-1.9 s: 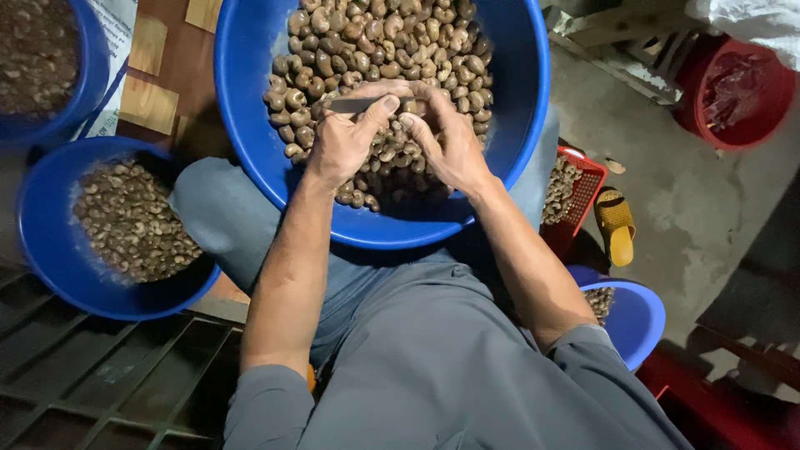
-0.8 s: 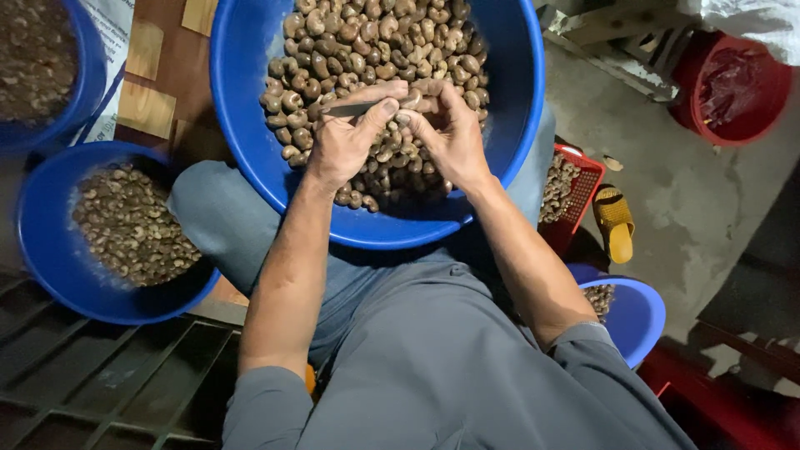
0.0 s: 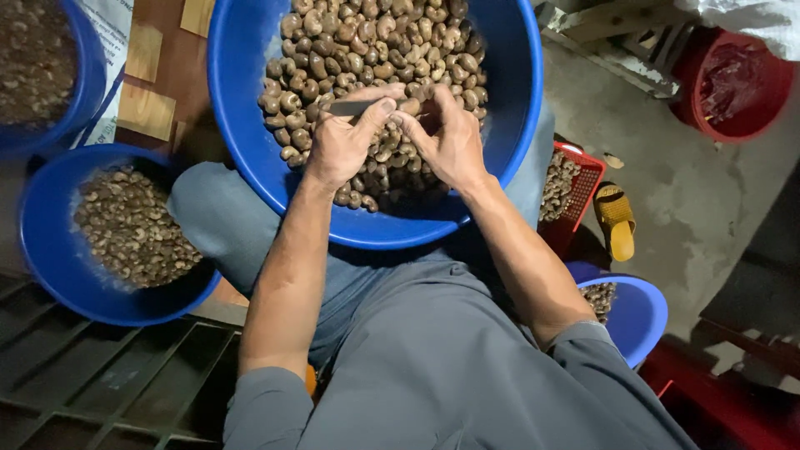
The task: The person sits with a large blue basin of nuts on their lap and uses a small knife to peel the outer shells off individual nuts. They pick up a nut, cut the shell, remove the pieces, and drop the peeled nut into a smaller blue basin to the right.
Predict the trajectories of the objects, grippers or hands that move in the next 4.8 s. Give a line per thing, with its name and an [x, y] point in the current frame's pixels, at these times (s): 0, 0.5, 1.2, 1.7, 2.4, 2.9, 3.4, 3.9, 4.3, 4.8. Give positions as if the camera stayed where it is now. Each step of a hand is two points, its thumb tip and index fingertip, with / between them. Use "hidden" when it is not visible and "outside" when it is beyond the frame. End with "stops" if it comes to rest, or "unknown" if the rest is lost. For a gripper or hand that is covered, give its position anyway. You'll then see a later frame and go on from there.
small knife: [351, 108] [348, 106] [351, 101] [356, 103] [355, 101] [346, 104] [343, 104] [335, 105] stops
brown cashew nut: hidden hidden hidden hidden hidden [402, 108] [401, 99] [406, 91] stops
left hand: [389, 105]/[400, 91] [385, 101]/[396, 89] [379, 93]/[387, 83] [382, 98]/[389, 86] [376, 98]/[386, 89] [381, 98]/[393, 84] [383, 99]/[393, 85] [381, 99]/[392, 84] [382, 101]/[394, 84] [375, 95]/[390, 81]
right hand: [396, 118]/[420, 109] [407, 117]/[414, 99] [629, 286]/[621, 291] [639, 193]/[655, 181] [465, 84]/[467, 63] [405, 106]/[410, 81] [404, 103]/[398, 81] [408, 108]/[405, 78] [408, 108]/[408, 81] [404, 114]/[406, 81]

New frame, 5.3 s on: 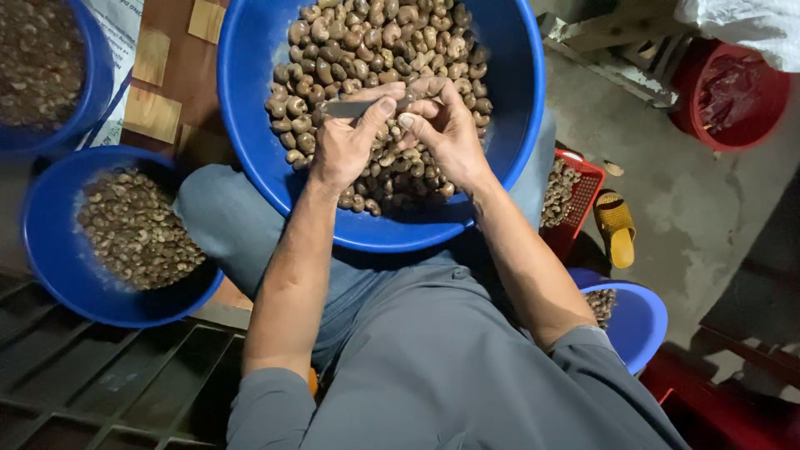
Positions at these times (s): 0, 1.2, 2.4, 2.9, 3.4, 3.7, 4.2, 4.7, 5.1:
left hand: [389, 103]/[400, 91] [393, 104]/[403, 90] [385, 101]/[397, 88] [379, 93]/[388, 82] [387, 99]/[393, 90] [387, 103]/[394, 92] [371, 94]/[382, 81] [379, 98]/[390, 83] [386, 102]/[396, 87]
right hand: [403, 118]/[413, 93] [419, 104]/[411, 78] [408, 114]/[418, 95] [660, 200]/[665, 200] [585, 321]/[605, 316] [655, 201]/[674, 194] [434, 100]/[441, 73] [410, 103]/[412, 94] [400, 113]/[402, 84]

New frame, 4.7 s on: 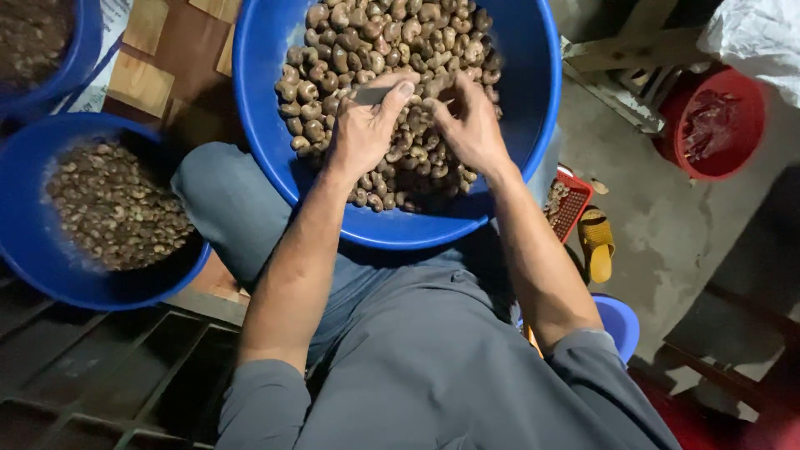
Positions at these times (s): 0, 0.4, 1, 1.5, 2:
left hand: [403, 92]/[415, 78] [412, 96]/[422, 83] [411, 94]/[424, 81] [415, 96]/[428, 85] [417, 101]/[428, 87]
right hand: [431, 100]/[433, 92] [422, 109]/[425, 81] [424, 114]/[430, 88] stops

